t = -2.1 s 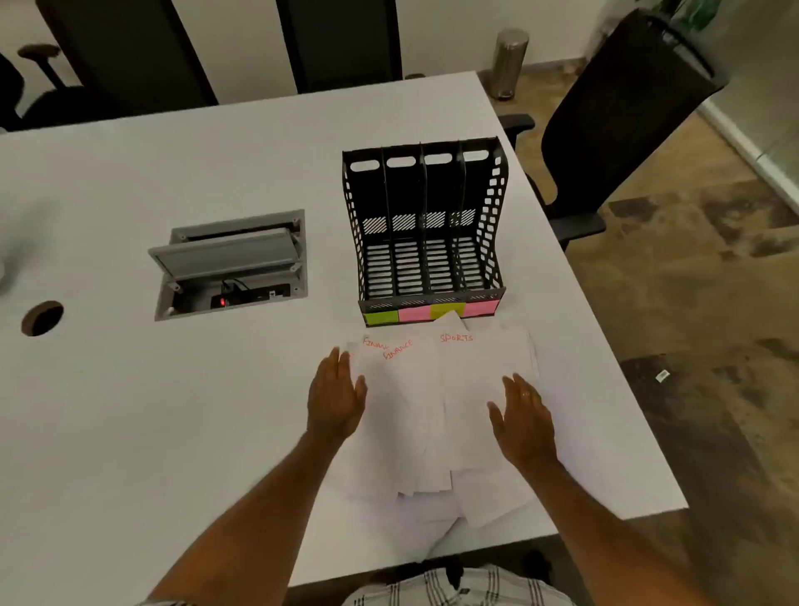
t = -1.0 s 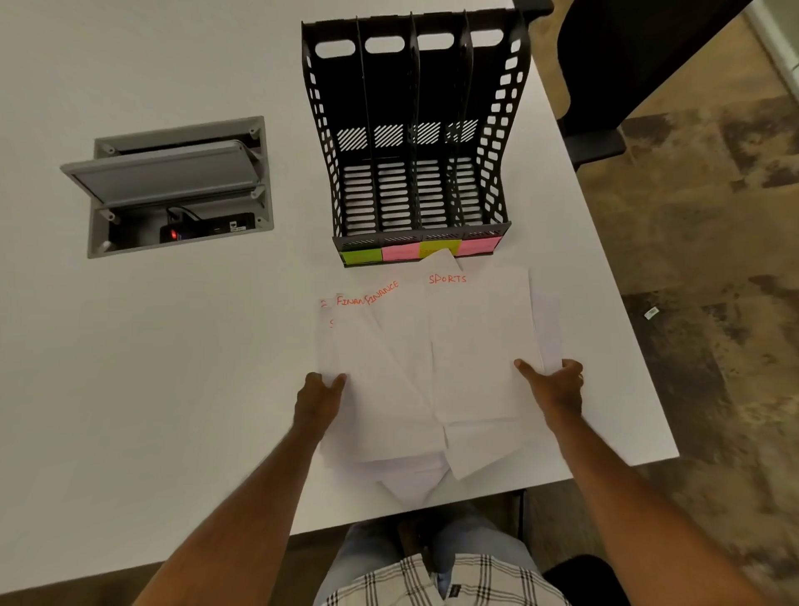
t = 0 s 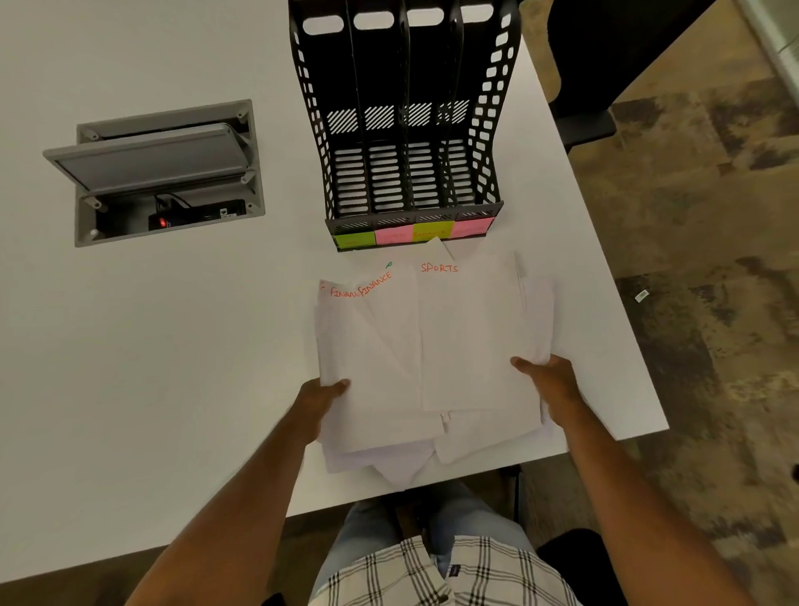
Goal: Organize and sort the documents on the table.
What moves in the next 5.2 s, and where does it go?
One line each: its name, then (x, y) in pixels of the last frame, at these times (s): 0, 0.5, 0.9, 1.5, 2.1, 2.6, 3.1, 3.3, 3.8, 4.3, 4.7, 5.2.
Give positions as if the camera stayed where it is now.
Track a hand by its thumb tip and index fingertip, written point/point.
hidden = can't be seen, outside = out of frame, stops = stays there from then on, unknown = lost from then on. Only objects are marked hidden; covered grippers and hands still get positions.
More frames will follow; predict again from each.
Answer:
stack of labelled papers: (431, 362) (412, 360) (430, 349) (399, 362) (398, 359) (403, 359) (398, 363) (373, 373) (400, 364) (410, 368) (409, 372) (431, 280)
sheet labelled HR: hidden hidden hidden hidden hidden hidden (468, 297) (437, 317) (418, 377) (415, 379) (413, 384) (426, 318)
sheet labelled SPORTS: (472, 332) (470, 291) (456, 273) (407, 350) (396, 343) (401, 342) (404, 346) hidden hidden hidden hidden hidden
sheet labelled FINANCE: (371, 381) (384, 359) hidden hidden hidden hidden hidden hidden hidden hidden hidden hidden
left hand: (349, 381)/(344, 385) (351, 388)/(347, 377) (347, 376)/(346, 370) (344, 361)/(348, 360) (347, 359)/(340, 360) (350, 360)/(352, 360) (348, 366)/(346, 360) (349, 370)/(348, 367) (340, 348)/(337, 349) (371, 352)/(349, 350) (372, 354)/(365, 346) (371, 312)/(362, 284)
right hand: (509, 358)/(527, 359) (539, 330)/(546, 310) (522, 314)/(541, 308) (483, 371)/(482, 354) (479, 353)/(513, 342) (479, 363)/(484, 368) (497, 283)/(514, 282) (469, 263)/(506, 254) (444, 344)/(479, 325) (449, 355)/(467, 358) (444, 353)/(451, 358) (464, 340)/(480, 313)

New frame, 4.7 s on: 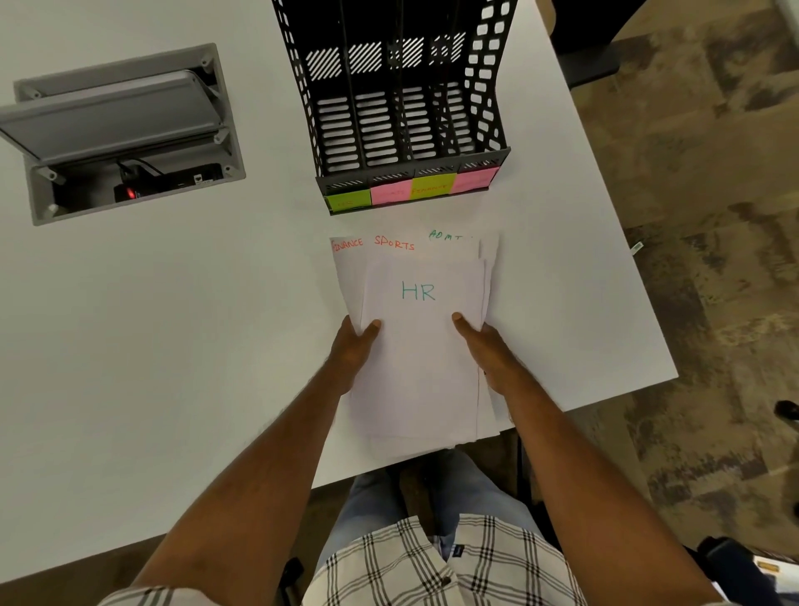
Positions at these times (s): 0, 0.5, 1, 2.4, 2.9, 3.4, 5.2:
stack of labelled papers: (418, 337) (443, 236) (458, 280) (420, 288) (411, 237) (381, 116) (403, 203)
sheet labelled HR: (422, 350) (438, 279) (443, 293) (417, 348) (435, 310) (446, 234) (415, 232)
left hand: (378, 322)/(368, 314) (379, 275)/(365, 246) (402, 296)/(397, 263) (380, 253)/(376, 261) (362, 229)/(357, 204) (341, 171)/(331, 141) (372, 240)/(354, 208)
right hand: (454, 316)/(460, 321) (480, 300)/(496, 270) (476, 304)/(495, 288) (448, 310)/(453, 288) (481, 276)/(483, 252) (511, 293)/(476, 265) (483, 276)/(480, 252)

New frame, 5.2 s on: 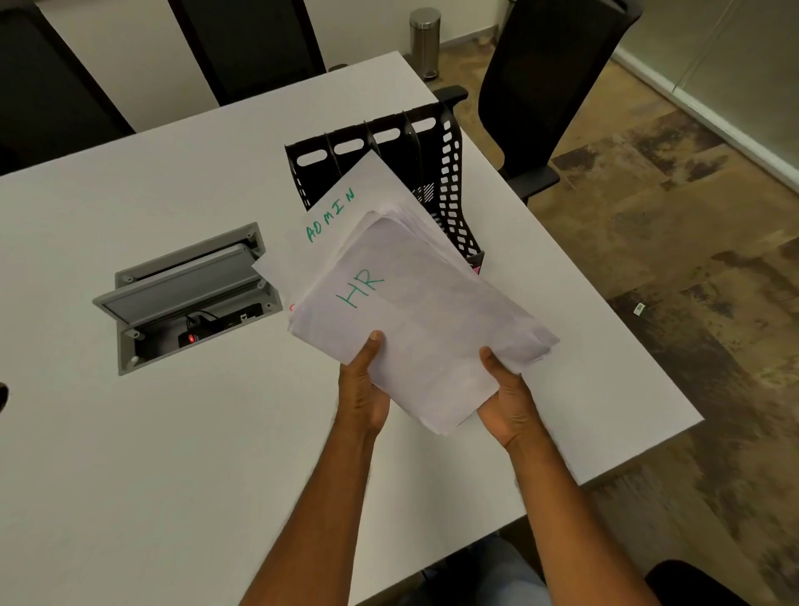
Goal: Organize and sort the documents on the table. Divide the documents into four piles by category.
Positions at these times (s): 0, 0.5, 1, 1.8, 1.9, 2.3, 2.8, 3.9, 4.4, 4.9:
stack of labelled papers: (406, 306) (432, 318) (427, 365) (440, 410) (443, 418) (436, 428) (451, 420) (454, 409) (449, 411) (443, 407)
sheet labelled HR: (418, 325) (431, 342) (435, 378) (440, 416) (446, 422) (484, 406) (543, 375) (571, 424) stops
sheet labelled HR: hidden hidden hidden hidden hidden (423, 437) (454, 427) (457, 394) (517, 365) (551, 351)
left hand: (387, 337)/(371, 316) (389, 338)/(374, 311) (402, 375)/(400, 358) (407, 420)/(405, 416) (410, 428)/(410, 427) (410, 443)/(406, 436) (411, 440)/(404, 437) (424, 435)/(421, 431) (419, 440)/(416, 434) (414, 440)/(413, 436)
right hand: (479, 350)/(474, 333) (461, 355)/(469, 323) (452, 382)/(453, 358) (475, 388)/(488, 392) (485, 391)/(493, 404) (542, 384)/(540, 384) (528, 391)/(536, 361) (499, 396)/(511, 400) (579, 365)/(575, 349) (547, 388)/(560, 356)

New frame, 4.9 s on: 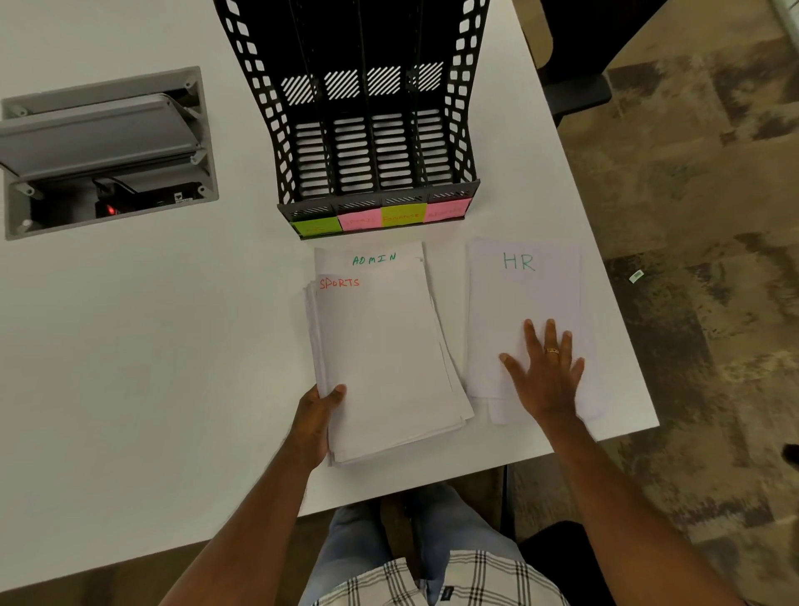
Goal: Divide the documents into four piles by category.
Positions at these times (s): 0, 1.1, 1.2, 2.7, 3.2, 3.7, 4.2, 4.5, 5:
stack of labelled papers: (385, 356) (320, 371) (320, 370) (295, 372) (287, 371) (253, 371) (233, 378) (204, 377) (139, 382)
sheet labelled SPORTS: (387, 362) (332, 364) (332, 363) (403, 340) (407, 342) (412, 341) (424, 339) stops
sheet labelled FINANCE: hidden hidden hidden (311, 364) (303, 364) (271, 364) (266, 378) (306, 353) (274, 374)
sheet labelled FINANCE: hidden hidden hidden (254, 378) (241, 380) (198, 387) (191, 378) (209, 382) (146, 385)
left hand: (343, 387)/(343, 381) (283, 402)/(288, 393) (283, 403)/(287, 394) (260, 399)/(266, 394) (244, 403)/(244, 399) (204, 408)/(201, 407) (205, 413)/(213, 408) (171, 418)/(182, 410) (92, 421)/(107, 413)
right hand: (506, 359)/(533, 327) (378, 367)/(385, 376) (385, 367)/(382, 380) (280, 433)/(304, 388) (385, 382)/(410, 353) (391, 389)/(418, 355) (325, 382)/(337, 390) (352, 365)/(357, 365) (315, 389)/(322, 363)

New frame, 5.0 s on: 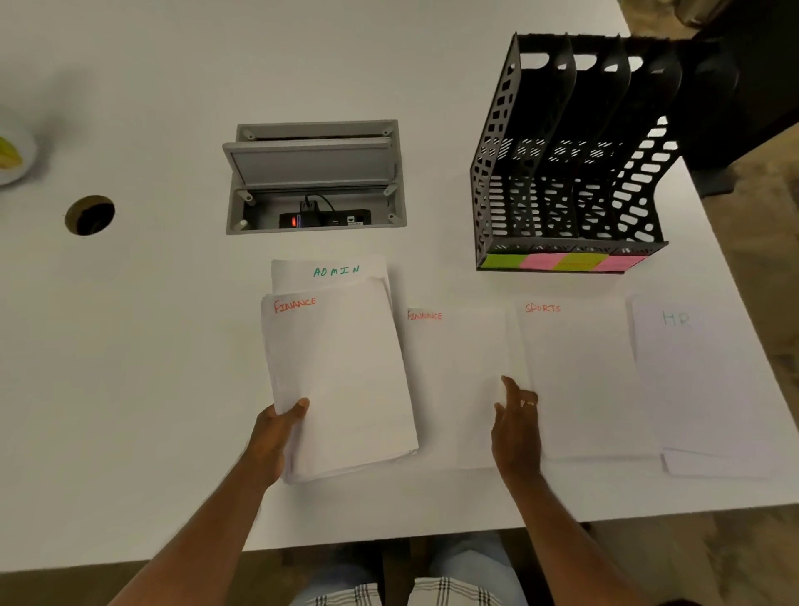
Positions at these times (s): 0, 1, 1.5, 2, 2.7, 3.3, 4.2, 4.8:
stack of labelled papers: (340, 375) (355, 381) (348, 384) (340, 381) (331, 380) (412, 371) (446, 377) (454, 374)
sheet labelled FINANCE: (459, 387) (465, 372) (465, 372) hidden hidden hidden hidden hidden
sheet labelled FINANCE: (343, 379) (360, 385) (361, 385) (406, 353) (452, 368) stops
sheet labelled SPORTS: hidden hidden hidden (327, 393) (334, 382) (433, 369) (575, 386) (596, 384)
sheet labelled SPORTS: hidden hidden hidden hidden hidden (370, 348) (458, 376) (476, 367)
left hand: (305, 402)/(305, 399) (317, 403)/(324, 403) (318, 408)/(321, 407) (304, 403)/(309, 402) (290, 402)/(297, 400) (375, 387)/(378, 388) (406, 393)/(409, 397) (420, 392)/(420, 395)
right hand: (500, 407)/(508, 383) (436, 389)/(429, 395) (395, 389)/(406, 393) (448, 380)/(447, 383) (470, 383)/(496, 363) (479, 383)/(487, 404) (595, 385)/(615, 363) (524, 376)/(523, 393)

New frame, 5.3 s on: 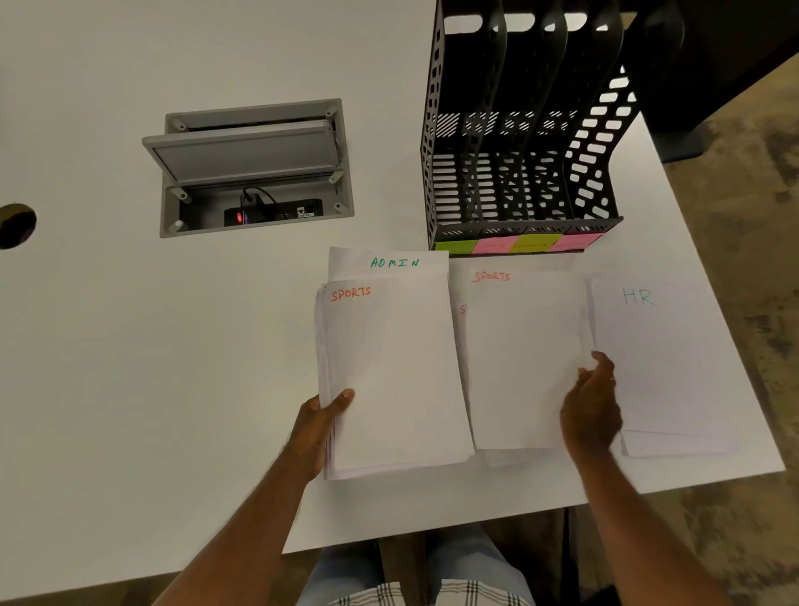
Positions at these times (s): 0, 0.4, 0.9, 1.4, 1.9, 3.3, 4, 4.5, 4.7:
stack of labelled papers: (393, 370) (402, 375) (409, 377) (397, 375) (409, 376) (533, 354) (473, 348) (317, 375) (264, 369)
sheet labelled SPORTS: (524, 359) (543, 369) (543, 369) hidden hidden hidden hidden hidden hidden
sheet labelled SPORTS: (397, 372) (402, 378) (417, 374) (523, 371) (547, 359) stops
sheet labelled HR: hidden hidden hidden (399, 381) (411, 384) (643, 368) (657, 363) stops
sheet labelled ADMIN: hidden hidden hidden hidden hidden (535, 358) (488, 354) (392, 339) (379, 349)
left hand: (352, 394)/(356, 397) (362, 399)/(364, 401) (371, 398)/(371, 399) (356, 396)/(356, 396) (370, 396)/(369, 396) (495, 359)/(488, 362) (436, 369)/(435, 370) (271, 397)/(280, 394) (216, 398)/(233, 392)
right hand: (589, 374)/(599, 358) (514, 366)/(522, 357) (479, 375)/(479, 392) (579, 383)/(591, 362) (466, 382)/(484, 373) (700, 389)/(718, 376) (551, 356)/(554, 374) (445, 351)/(449, 344) (408, 360)/(413, 358)

